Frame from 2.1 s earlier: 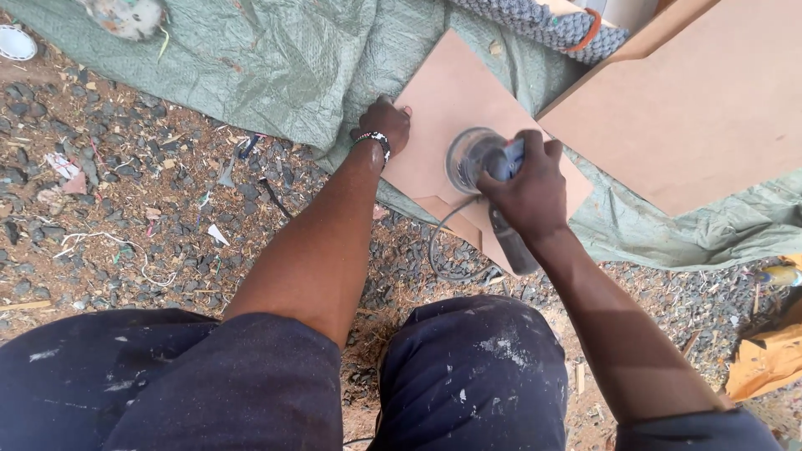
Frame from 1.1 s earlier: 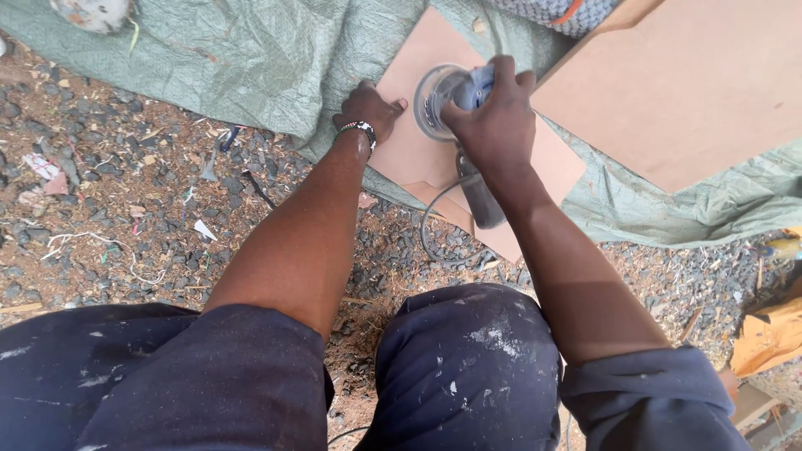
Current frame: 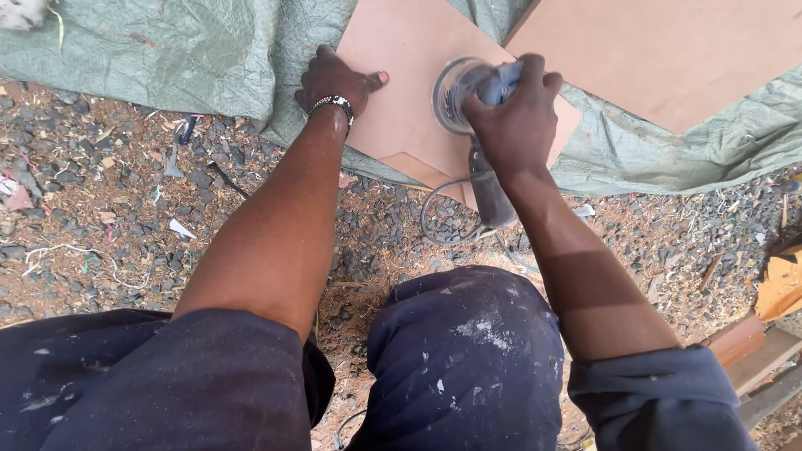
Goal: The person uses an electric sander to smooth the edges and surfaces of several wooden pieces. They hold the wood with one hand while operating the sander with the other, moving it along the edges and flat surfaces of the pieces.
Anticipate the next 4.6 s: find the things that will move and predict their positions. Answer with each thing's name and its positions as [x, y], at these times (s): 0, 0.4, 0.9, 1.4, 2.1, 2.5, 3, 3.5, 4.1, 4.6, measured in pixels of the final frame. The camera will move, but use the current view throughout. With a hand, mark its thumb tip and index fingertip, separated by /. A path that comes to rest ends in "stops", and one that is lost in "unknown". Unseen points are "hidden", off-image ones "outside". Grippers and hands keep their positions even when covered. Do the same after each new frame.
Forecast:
blue-grey electric orbital sander: [481, 91] [432, 60] [516, 145] [528, 158] [545, 150] [512, 129] [409, 35] [434, 74] [551, 189] [539, 167]
left hand: [384, 76]/[336, 61] [356, 51]/[337, 63] [394, 71]/[340, 56] [392, 69]/[335, 52] [388, 64]/[336, 49] [367, 42]/[335, 55] [333, 19]/[344, 61] [382, 62]/[336, 67] [393, 60]/[346, 57] [388, 37]/[364, 39]
right hand: [475, 101]/[516, 67] [419, 72]/[467, 25] [506, 156]/[551, 128] [517, 165]/[560, 146] [544, 153]/[583, 138] [502, 135]/[542, 113] [402, 38]/outside [422, 83]/[462, 46] [549, 192]/[586, 186] [534, 173]/[576, 158]

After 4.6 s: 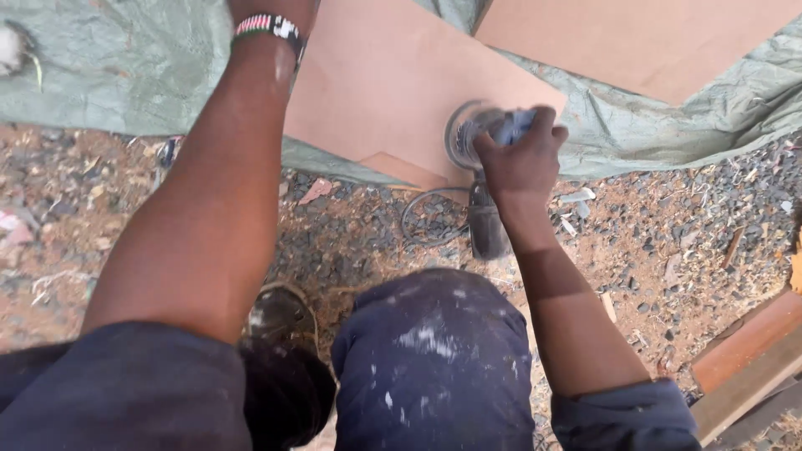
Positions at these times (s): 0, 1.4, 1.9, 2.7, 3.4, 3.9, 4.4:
blue-grey electric orbital sander: [491, 132] [511, 138] [394, 54] [487, 113] [580, 201] [429, 213] [360, 211]
small MDF panel with handle notch: [416, 88] [416, 88] [416, 88] [425, 101] [416, 128] [345, 139] [343, 151]
left hand: [324, 21]/[301, 28] [381, 100]/[310, 36] [322, 114]/[296, 118] [331, 117]/[300, 140] [341, 200]/[340, 189] [281, 224]/[288, 220] [282, 230]/[316, 216]
right hand: [486, 138]/[528, 116] [499, 143]/[544, 128] [380, 75]/[416, 30] [483, 116]/[520, 91] [592, 207]/[645, 179] [438, 235]/[470, 179] [352, 226]/[380, 172]

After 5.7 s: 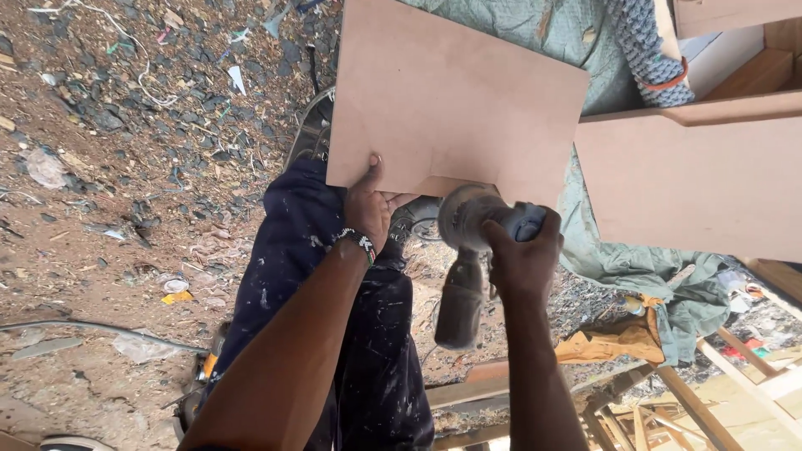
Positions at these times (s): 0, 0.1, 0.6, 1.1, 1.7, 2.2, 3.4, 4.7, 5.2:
blue-grey electric orbital sander: [489, 222] [472, 216] [463, 219] [496, 229] [461, 222] [500, 231] [470, 192] [502, 185] [527, 224]
small MDF panel with handle notch: [451, 113] [453, 112] [456, 114] [457, 112] [461, 112] [461, 109] [464, 110] [476, 113] [479, 109]
left hand: [373, 155]/[387, 150] [375, 155]/[387, 149] [372, 153]/[388, 151] [368, 154]/[382, 155] [375, 150]/[387, 152] [372, 151]/[384, 151] [369, 143]/[392, 143] [366, 130]/[391, 134] [369, 131]/[394, 135]
right hand: [484, 226]/[529, 211] [469, 224]/[510, 204] [457, 226]/[500, 205] [502, 232]/[537, 223] [450, 235]/[493, 211] [499, 241]/[536, 228] [463, 206]/[506, 172] [495, 193]/[538, 170] [527, 230]/[565, 221]

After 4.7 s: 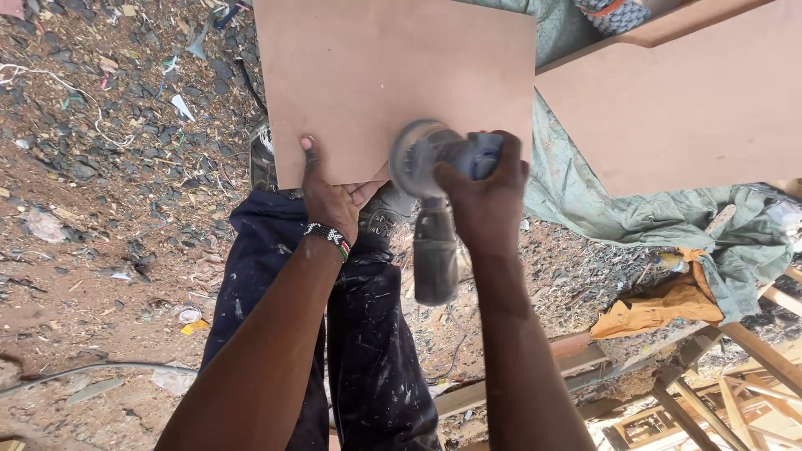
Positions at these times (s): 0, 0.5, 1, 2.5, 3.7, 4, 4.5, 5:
blue-grey electric orbital sander: [446, 158] [489, 195] [451, 192] [474, 208] [537, 201] [440, 206] [488, 179] [421, 157]
small MDF panel with handle notch: [399, 88] [399, 84] [399, 87] [411, 79] [422, 73] [412, 73] [405, 77] [406, 83]
left hand: [302, 130]/[336, 129] [304, 130]/[340, 129] [308, 127]/[341, 132] [310, 127]/[338, 127] [323, 124]/[337, 132] [321, 125]/[345, 131] [320, 126]/[348, 129] [312, 130]/[346, 128]
right hand: [438, 167]/[482, 136] [490, 201]/[530, 184] [449, 198]/[490, 172] [459, 229]/[512, 208] [522, 214]/[580, 211] [422, 232]/[472, 197] [481, 194]/[529, 171] [420, 170]/[461, 135]

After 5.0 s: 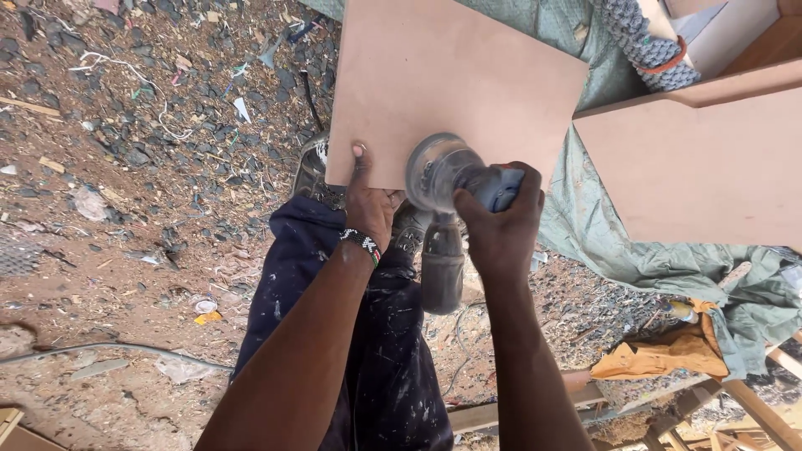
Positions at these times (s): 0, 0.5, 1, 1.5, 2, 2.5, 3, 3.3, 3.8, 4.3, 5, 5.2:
blue-grey electric orbital sander: [461, 180] [525, 160] [464, 158] [540, 171] [456, 139] [456, 136] [444, 97] [517, 153] [526, 201] [469, 183] [503, 190] [528, 192]
right hand: [460, 193]/[502, 164] [536, 166]/[573, 156] [461, 170]/[506, 144] [549, 175]/[585, 173] [457, 151]/[501, 115] [460, 147]/[499, 110] [452, 97]/[484, 65] [531, 154]/[566, 139] [537, 205]/[572, 199] [463, 198]/[508, 172] [509, 196]/[543, 187] [544, 192]/[569, 195]

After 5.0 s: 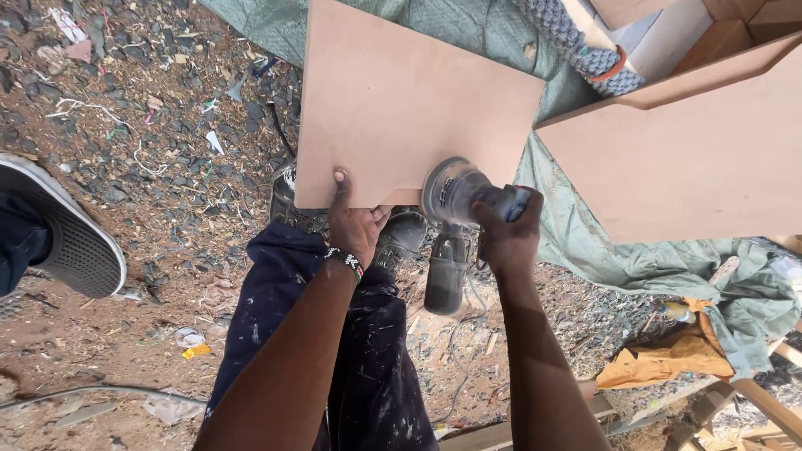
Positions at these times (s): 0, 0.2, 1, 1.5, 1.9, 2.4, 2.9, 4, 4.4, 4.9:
blue-grey electric orbital sander: [471, 198] [499, 199] [483, 184] [438, 135] [509, 203] [564, 256] [664, 345] [776, 354] [609, 164] [440, 77]
small MDF panel with handle notch: [411, 119] [411, 119] [412, 115] [405, 108] [402, 99] [417, 82] [472, 32] [449, 141] [419, 101] [401, 100]
left hand: [332, 171]/[357, 163] [331, 173]/[359, 169] [332, 163]/[352, 161] [352, 156]/[369, 163] [377, 156]/[380, 165] [422, 126]/[426, 121] [461, 99]/[455, 68] [507, 205]/[512, 184] [419, 177]/[429, 159] [321, 78]/[296, 50]
right hand: [476, 203]/[509, 192] [512, 197]/[538, 198] [491, 190]/[522, 180] [433, 144]/[477, 114] [496, 240]/[547, 185] [551, 304]/[644, 234] [649, 393]/[760, 331] [800, 396]/outside [625, 166]/[697, 136] [436, 79]/[484, 54]

